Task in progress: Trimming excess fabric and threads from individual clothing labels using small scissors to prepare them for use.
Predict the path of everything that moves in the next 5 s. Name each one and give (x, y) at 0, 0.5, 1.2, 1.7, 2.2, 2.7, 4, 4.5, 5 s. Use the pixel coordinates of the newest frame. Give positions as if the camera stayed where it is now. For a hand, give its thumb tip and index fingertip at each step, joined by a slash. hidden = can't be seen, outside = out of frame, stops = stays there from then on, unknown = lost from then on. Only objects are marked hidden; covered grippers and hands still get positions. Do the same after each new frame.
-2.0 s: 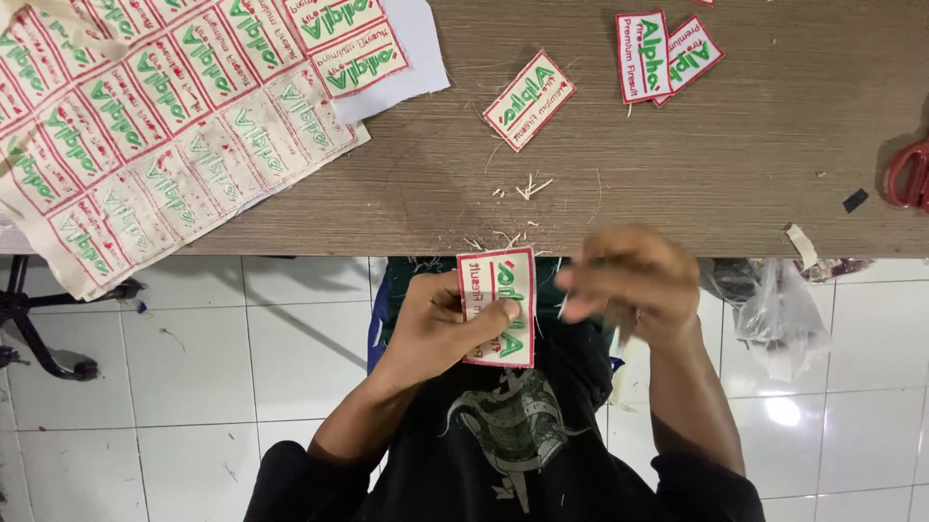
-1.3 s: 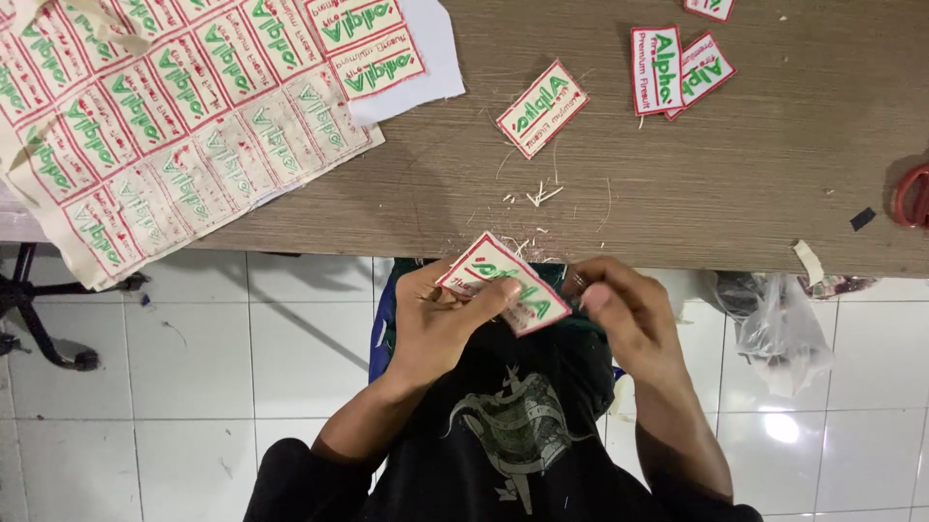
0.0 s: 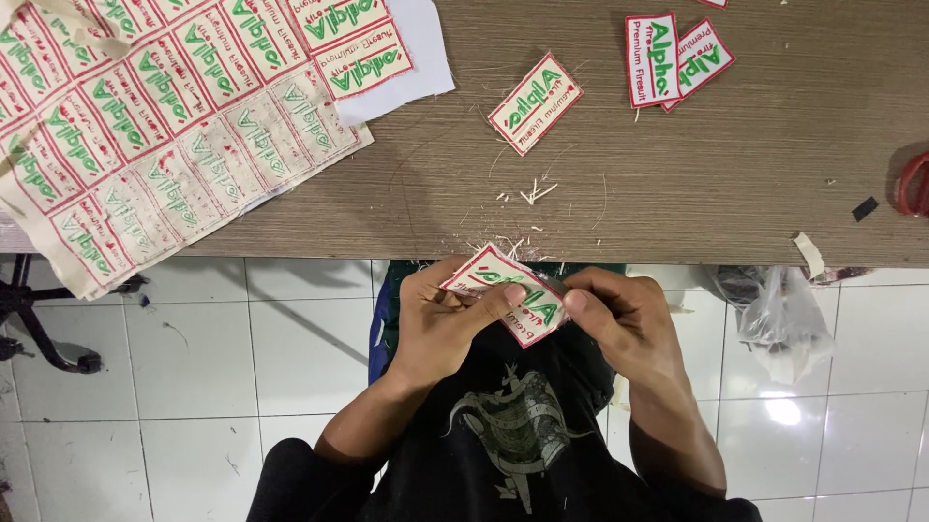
red-bordered Alpha fabric label: (507, 294) (507, 294) (513, 300) (516, 308) (525, 317) (533, 322) (539, 335) (534, 329) (513, 303)
small red-handled thread snips: (560, 289) (563, 289) (557, 288) (553, 290) (551, 292) (549, 293) (544, 300) (651, 254) (603, 308)
left hand: (523, 293)/(506, 274) (518, 294)/(501, 278) (532, 294)/(519, 284) (531, 287)/(531, 285) (526, 294)/(525, 280) (530, 297)/(536, 290) (537, 312)/(542, 308) (529, 309)/(530, 302) (510, 285)/(507, 271)
right hand: (569, 286)/(554, 310) (575, 289)/(565, 310) (562, 290)/(549, 311) (563, 289)/(551, 314) (558, 295)/(549, 316) (557, 294)/(542, 316) (553, 308)/(545, 326) (601, 232)/(581, 202) (557, 303)/(557, 298)

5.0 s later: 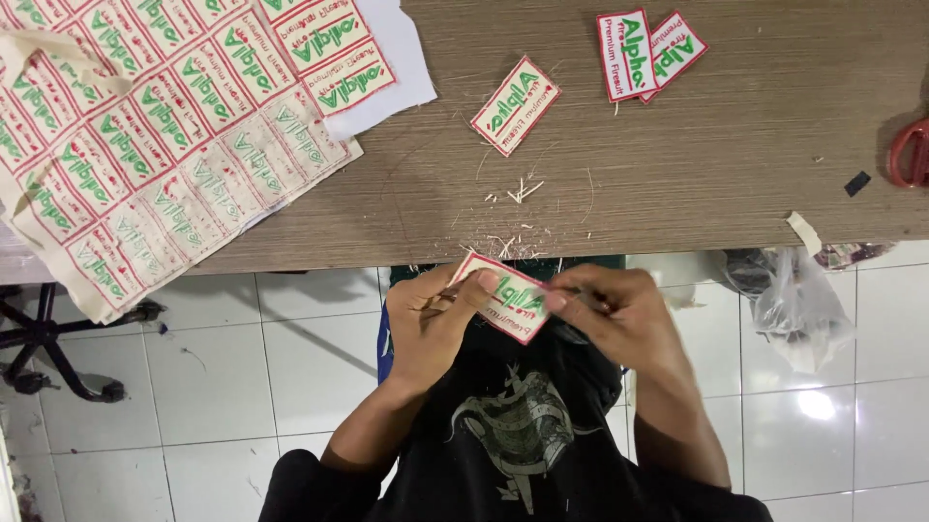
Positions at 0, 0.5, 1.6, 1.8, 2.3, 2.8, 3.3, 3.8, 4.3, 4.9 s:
red-bordered Alpha fabric label: (502, 297) (486, 291) (491, 294) (505, 288) (503, 272) (488, 270) (469, 263) (463, 259) (469, 260) (509, 270)
small red-handled thread snips: (592, 297) (568, 291) (590, 302) (588, 316) (605, 285) (621, 256) (577, 256) (552, 257) (554, 264) (595, 258)
left hand: (497, 279)/(493, 266) (535, 286)/(491, 336) (539, 296)/(517, 316) (522, 274)/(507, 293) (503, 273)/(502, 269) (495, 259)/(500, 272) (506, 275)/(495, 267) (516, 263)/(500, 255) (507, 268)/(494, 253) (499, 277)/(498, 287)
right hand: (547, 296)/(547, 291) (563, 293)/(555, 298) (557, 331)/(557, 292) (549, 301)/(559, 326) (545, 280)/(543, 304) (589, 243)/(571, 261) (568, 254)/(552, 252) (554, 259)/(542, 263) (560, 257)/(541, 278) (559, 255)/(556, 266)

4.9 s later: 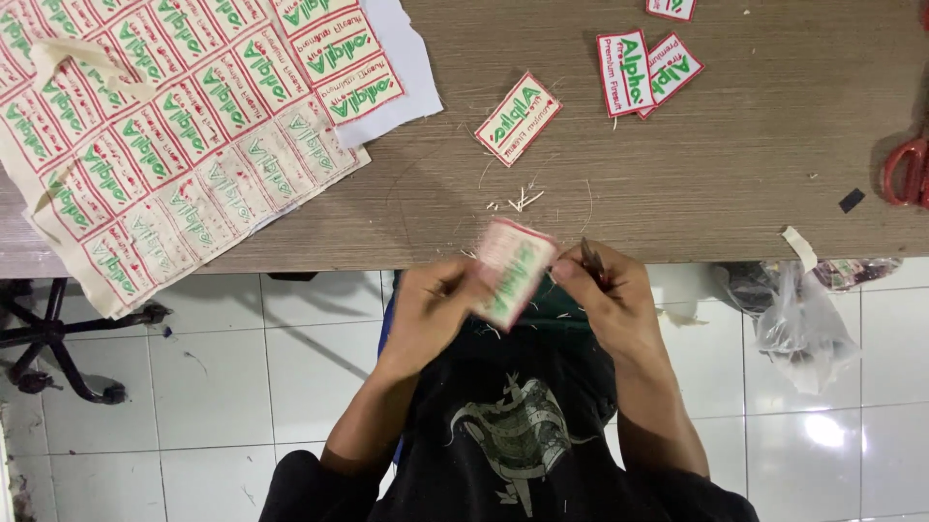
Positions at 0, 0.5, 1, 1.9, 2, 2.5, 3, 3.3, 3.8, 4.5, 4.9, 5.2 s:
small red-handled thread snips: (592, 264) (614, 282) (597, 270) (594, 261) (579, 279) (564, 280) (537, 296) (540, 296) (545, 300) (582, 285) (590, 251) (587, 251)
left hand: (498, 280)/(497, 290) (486, 258)/(491, 280) (416, 225)/(452, 217) (483, 273)/(473, 252) (482, 280)/(460, 231) (483, 290)/(440, 228) (480, 290)/(447, 231) (479, 291)/(447, 234) (479, 292)/(450, 237) (495, 295)/(498, 271) (414, 245)/(430, 252) (469, 273)/(453, 239)
right hand: (557, 261)/(554, 271) (560, 266)/(548, 265) (544, 254)/(545, 289) (601, 273)/(592, 248) (561, 283)/(579, 264) (546, 282)/(565, 271) (511, 295)/(539, 283) (518, 295)/(541, 285) (522, 299)/(547, 288) (532, 273)/(545, 287) (538, 245)/(546, 248) (543, 244)/(550, 247)

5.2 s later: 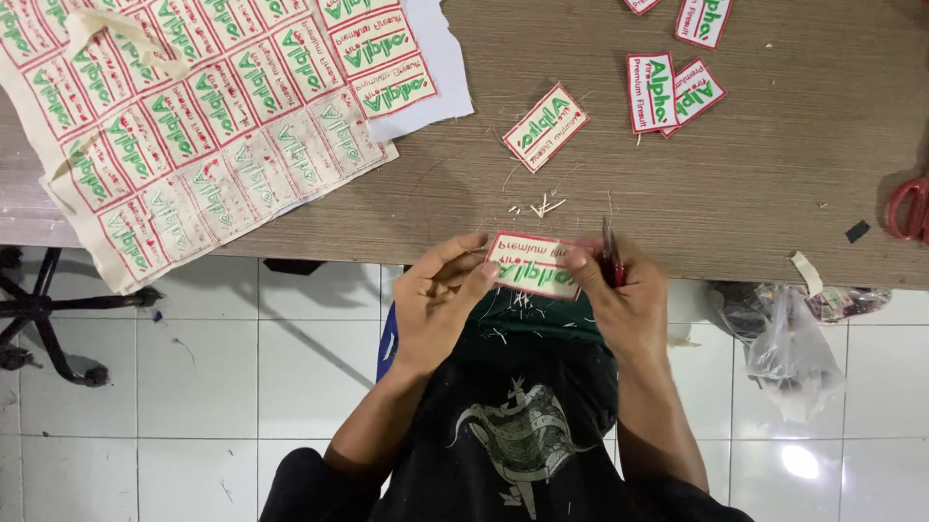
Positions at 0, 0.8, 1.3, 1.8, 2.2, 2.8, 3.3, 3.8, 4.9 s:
red-bordered Alpha fabric label: (534, 265) (543, 282) (545, 290) (507, 247) (501, 250) (500, 253) (540, 307) (549, 322) (561, 336)
small red-handled thread snips: (613, 258) (591, 274) (621, 285) (595, 307) (582, 312) (596, 319) (606, 296) (611, 300) (642, 280)
left hand: (495, 272)/(481, 238) (493, 279)/(469, 216) (446, 244)/(423, 190) (498, 296)/(512, 283) (487, 301)/(510, 289) (488, 297)/(504, 294) (511, 354)/(529, 352) (519, 365)/(531, 371) (529, 375)/(538, 379)
right hand: (570, 249)/(575, 252) (556, 278)/(592, 252) (581, 270)/(582, 280) (574, 314)/(591, 291) (557, 308)/(578, 298) (570, 313)/(593, 304) (585, 290)/(609, 275) (595, 295)/(617, 289) (598, 255)/(592, 272)

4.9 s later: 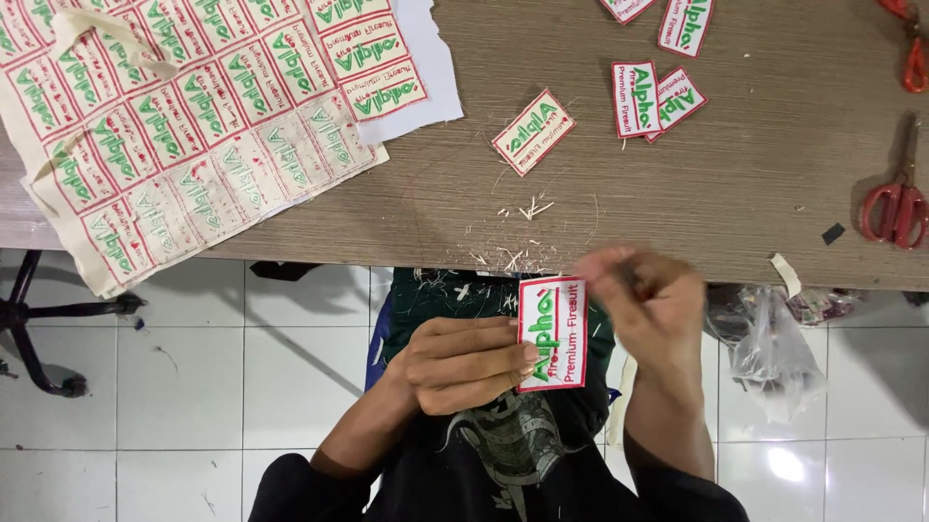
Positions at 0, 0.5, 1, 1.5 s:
red-bordered Alpha fabric label: (552, 332) (560, 328) (534, 312) (517, 295)
small red-handled thread snips: (630, 278) (608, 297) (666, 255) (576, 289)
left hand: (521, 370)/(529, 375) (532, 365)/(540, 366) (529, 296)/(527, 297) (506, 271)/(517, 275)
right hand: (587, 254)/(582, 272) (536, 305)/(551, 273) (634, 231)/(622, 232) (560, 295)/(584, 281)

